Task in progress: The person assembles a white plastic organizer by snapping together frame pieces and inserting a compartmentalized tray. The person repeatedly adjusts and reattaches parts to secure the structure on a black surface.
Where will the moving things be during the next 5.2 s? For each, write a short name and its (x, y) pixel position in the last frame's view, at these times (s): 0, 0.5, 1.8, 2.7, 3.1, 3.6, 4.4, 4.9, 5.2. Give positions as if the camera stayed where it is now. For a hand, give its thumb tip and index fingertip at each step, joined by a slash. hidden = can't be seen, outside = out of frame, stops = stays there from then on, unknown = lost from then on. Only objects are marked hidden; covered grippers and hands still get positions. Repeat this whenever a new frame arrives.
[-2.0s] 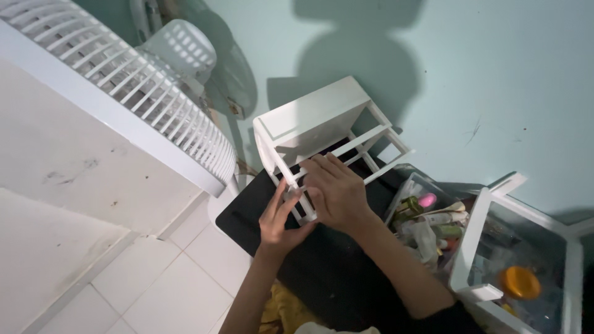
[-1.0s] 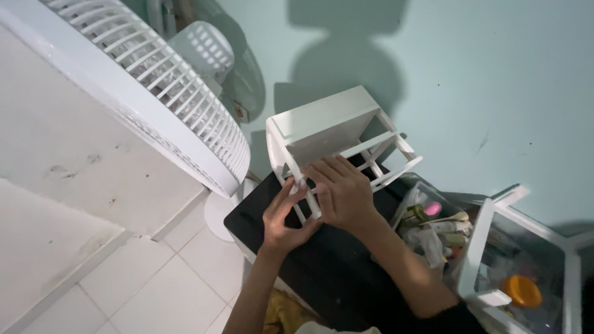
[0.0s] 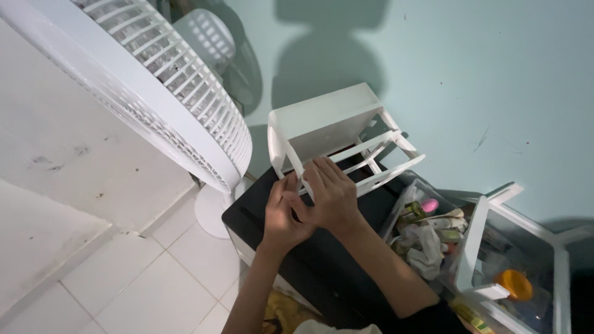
white plastic organizer frame with compartment tray: (339, 150) (349, 145) (354, 148) (354, 153) stops
left hand: (317, 204)/(299, 176) (348, 215)/(324, 179) (357, 174)/(324, 180) (345, 178)/(323, 182) (345, 178)/(324, 182) (340, 180)/(325, 183) (334, 175)/(321, 184) stops
right hand: (284, 190)/(306, 166) (343, 192)/(340, 170) (358, 205)/(366, 208) (347, 218)/(367, 221) (346, 218)/(359, 220) (338, 216)/(348, 186) (338, 219)/(341, 185) (335, 216)/(339, 183) (381, 187)/(373, 154)

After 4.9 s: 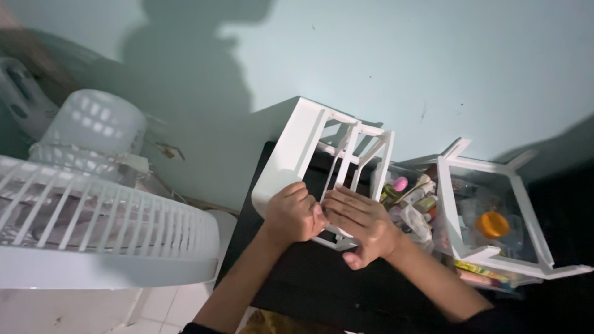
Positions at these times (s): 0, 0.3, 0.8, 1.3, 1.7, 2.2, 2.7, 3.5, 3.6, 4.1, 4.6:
white plastic organizer frame with compartment tray: (324, 173) (322, 175) (310, 176) (305, 188) (298, 183) (297, 177) (303, 178) (302, 176) stops
left hand: (318, 205)/(307, 216) (317, 206)/(307, 216) (310, 193)/(297, 203) (326, 186)/(309, 177) (351, 181)/(350, 179) (354, 179)/(353, 176) (360, 180)/(359, 176) (359, 181)/(358, 178) (365, 191)/(363, 178) (363, 183)/(359, 180) (372, 218)/(360, 173)
right hand: (342, 249)/(327, 210) (376, 209)/(349, 173) (375, 124)/(368, 123) (377, 182)/(370, 182) (364, 186)/(360, 176) (367, 189)/(356, 187) (396, 173)/(360, 169) (366, 178)/(354, 166) (366, 179)/(355, 166) (368, 184)/(354, 167) (369, 183)/(356, 166)

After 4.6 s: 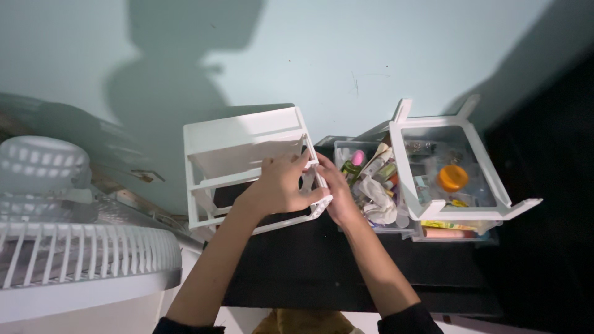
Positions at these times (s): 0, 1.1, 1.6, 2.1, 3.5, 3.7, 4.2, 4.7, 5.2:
white plastic organizer frame with compartment tray: (253, 170) (254, 169) (254, 164) (252, 164) (254, 168) (253, 166) (258, 167) (256, 169) (274, 165)
left hand: (324, 201)/(309, 160) (332, 206)/(320, 169) (335, 207)/(306, 161) (325, 219)/(306, 153) (314, 197)/(310, 160) (318, 196)/(310, 158) (322, 194)/(300, 132) (208, 186)/(190, 170) (216, 201)/(207, 182)
right hand: (319, 168)/(307, 154) (357, 169)/(319, 165) (364, 163)/(321, 153) (354, 164)/(318, 141) (353, 165)/(316, 159) (355, 166)/(326, 152) (347, 153)/(330, 140) (312, 173)/(312, 153) (324, 197)/(330, 173)

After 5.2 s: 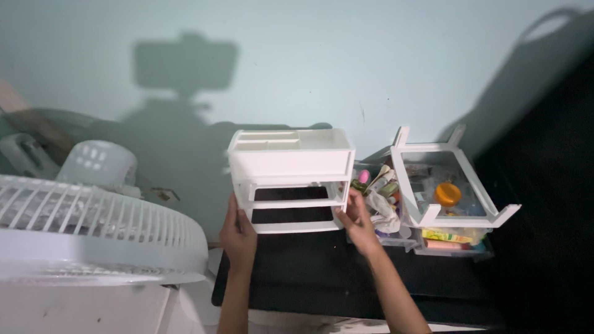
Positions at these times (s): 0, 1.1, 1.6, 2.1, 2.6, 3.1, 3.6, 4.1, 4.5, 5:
white plastic organizer frame with compartment tray: (291, 180) (289, 182) (273, 189) (290, 183) (292, 180) (294, 174) (293, 173) (292, 174) stops
left hand: (241, 209)/(233, 193) (242, 228)/(238, 212) (282, 254)/(275, 241) (324, 253)/(319, 231) (255, 224)/(254, 215) (289, 225)/(288, 215) (280, 230)/(277, 216) (279, 230)/(275, 216) (278, 230)/(275, 217) (284, 230)/(272, 213)
right hand: (335, 210)/(340, 189) (336, 201)/(339, 188) (327, 197)/(331, 177) (331, 190)/(333, 173) (348, 166)/(339, 152) (344, 155)/(344, 141) (344, 154)/(342, 143) (343, 153)/(342, 142) (342, 155)/(342, 144) (343, 159)/(345, 151)

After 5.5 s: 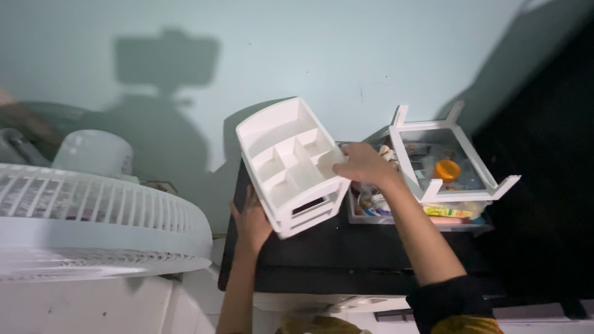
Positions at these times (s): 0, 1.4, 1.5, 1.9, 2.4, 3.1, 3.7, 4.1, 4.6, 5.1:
white plastic organizer frame with compartment tray: (293, 165) (278, 169) (279, 167) (289, 161) (286, 160) (281, 179) stops
left hand: (283, 209)/(265, 187) (288, 211)/(262, 190) (288, 212)/(261, 191) (295, 222)/(288, 208) (332, 230)/(323, 209) (338, 204)/(328, 193) (339, 196)/(336, 197) (338, 202)/(334, 184) (340, 189)/(333, 184) (342, 217)/(337, 211)
right hand: (339, 168)/(342, 164) (303, 211)/(345, 162) (286, 225)/(329, 170) (324, 208)/(347, 152) (330, 200)/(328, 195) (335, 160)/(330, 167) (332, 151)/(331, 158) (333, 149)/(331, 156) (330, 148)/(328, 155) (339, 176)/(330, 188)

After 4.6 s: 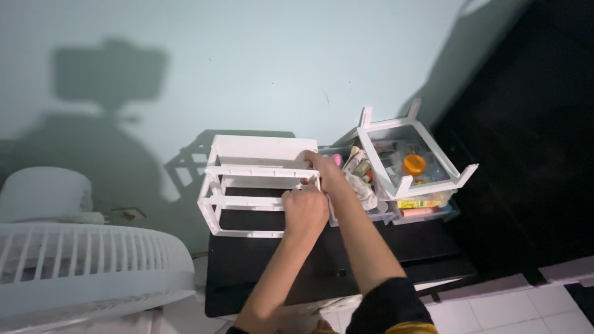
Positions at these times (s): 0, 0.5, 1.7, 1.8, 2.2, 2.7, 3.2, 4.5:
white plastic organizer frame with compartment tray: (262, 186) (262, 187) (270, 184) (271, 183) (276, 177) (279, 177) (280, 175) (266, 190)
left hand: (320, 194)/(312, 190) (325, 222)/(320, 217) (283, 148)/(291, 159) (284, 148)/(294, 157) (286, 142)/(299, 143) (287, 141)/(303, 146) (298, 143)/(311, 151) (237, 240)/(229, 224)
right hand: (305, 153)/(304, 160) (317, 181)/(309, 194) (321, 177)/(317, 199) (322, 176)/(319, 197) (325, 175)/(323, 192) (330, 169)/(325, 189) (333, 173)/(330, 182) (228, 225)/(236, 217)

